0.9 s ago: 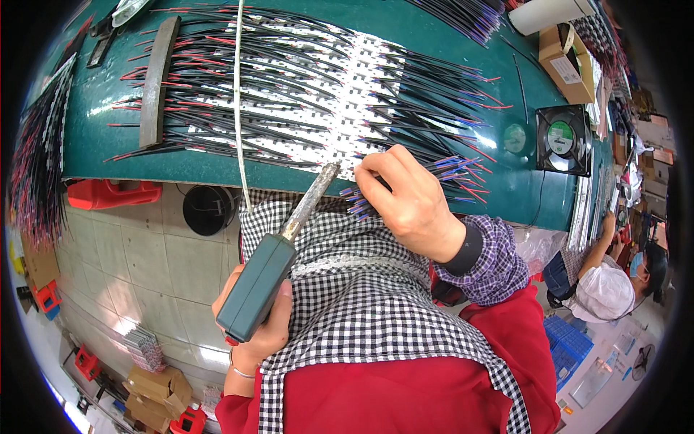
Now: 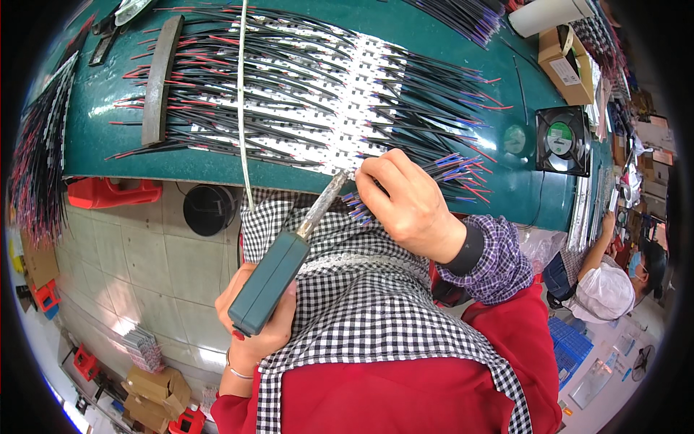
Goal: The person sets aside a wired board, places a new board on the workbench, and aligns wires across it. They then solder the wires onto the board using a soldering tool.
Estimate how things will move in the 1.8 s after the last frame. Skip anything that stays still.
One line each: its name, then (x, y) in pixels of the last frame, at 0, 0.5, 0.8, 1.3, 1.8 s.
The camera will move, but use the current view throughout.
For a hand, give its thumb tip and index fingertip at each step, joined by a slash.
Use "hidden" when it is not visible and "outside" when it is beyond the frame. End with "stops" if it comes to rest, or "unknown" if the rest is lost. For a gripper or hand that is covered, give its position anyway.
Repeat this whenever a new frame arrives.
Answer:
dark green soldering gun: (275, 272) (281, 270) (283, 270) (125, 233) (103, 106)
bunch of black wires with purple tips: (436, 174) (436, 171) (437, 168) (430, 172) (480, 99)
left hand: (288, 289)/(282, 278) (289, 287)/(283, 278) (289, 287)/(285, 280) (161, 255)/(150, 225) (101, 110)/(112, 118)
right hand: (372, 200)/(367, 180) (374, 202)/(366, 179) (372, 200)/(367, 180) (375, 201)/(370, 185) (425, 104)/(416, 77)

